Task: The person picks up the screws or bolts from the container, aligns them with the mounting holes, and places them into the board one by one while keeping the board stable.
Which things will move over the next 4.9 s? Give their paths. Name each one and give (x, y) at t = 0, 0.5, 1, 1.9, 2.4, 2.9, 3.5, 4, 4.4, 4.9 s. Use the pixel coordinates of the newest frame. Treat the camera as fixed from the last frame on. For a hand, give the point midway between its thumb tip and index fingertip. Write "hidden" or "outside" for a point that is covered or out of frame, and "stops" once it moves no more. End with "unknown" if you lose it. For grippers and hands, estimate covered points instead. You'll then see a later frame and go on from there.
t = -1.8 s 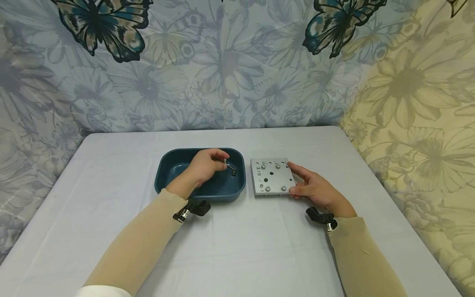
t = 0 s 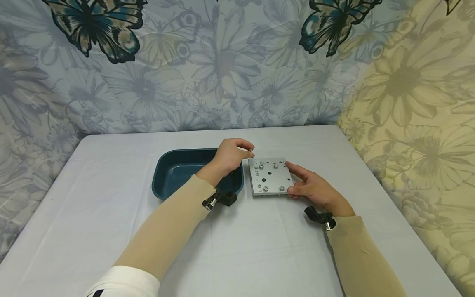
small silver screw: (252, 153) (256, 158) (254, 161) stops
left hand: (260, 151) (263, 154) (260, 157) (264, 155) (263, 156) (264, 157) (262, 149) (229, 144) (228, 163) (232, 170)

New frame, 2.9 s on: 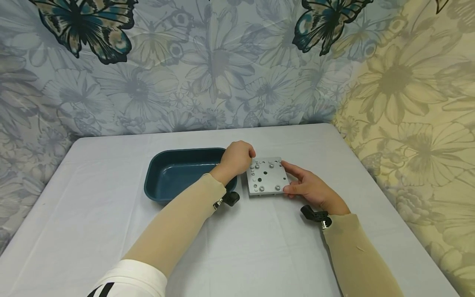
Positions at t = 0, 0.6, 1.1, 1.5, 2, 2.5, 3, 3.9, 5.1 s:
left hand: (259, 157) (257, 149) (224, 144) (223, 164) (227, 170) (223, 169) (227, 172) (225, 172) (223, 168)

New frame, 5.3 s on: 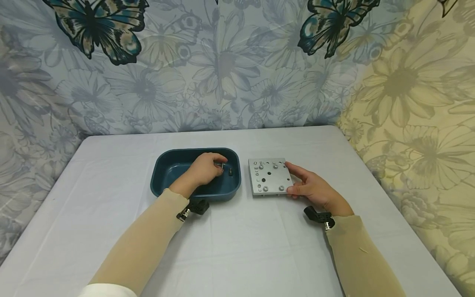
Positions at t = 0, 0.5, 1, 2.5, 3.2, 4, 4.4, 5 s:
small silver screw: (222, 166) (223, 162) (225, 160) (267, 158) (268, 160) stops
left hand: (231, 166) (231, 163) (233, 157) (275, 153) (276, 156) (240, 141) (234, 164) (236, 172)

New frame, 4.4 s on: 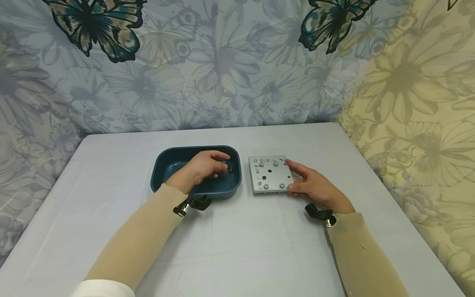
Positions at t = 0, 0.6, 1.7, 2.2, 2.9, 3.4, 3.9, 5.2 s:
thick silver bolt: (230, 169) (230, 169) hidden hidden (224, 161) (223, 156) (230, 154) (268, 167)
left hand: (235, 162) (237, 170) (236, 172) (237, 169) (232, 156) (231, 155) (238, 153) (277, 161)

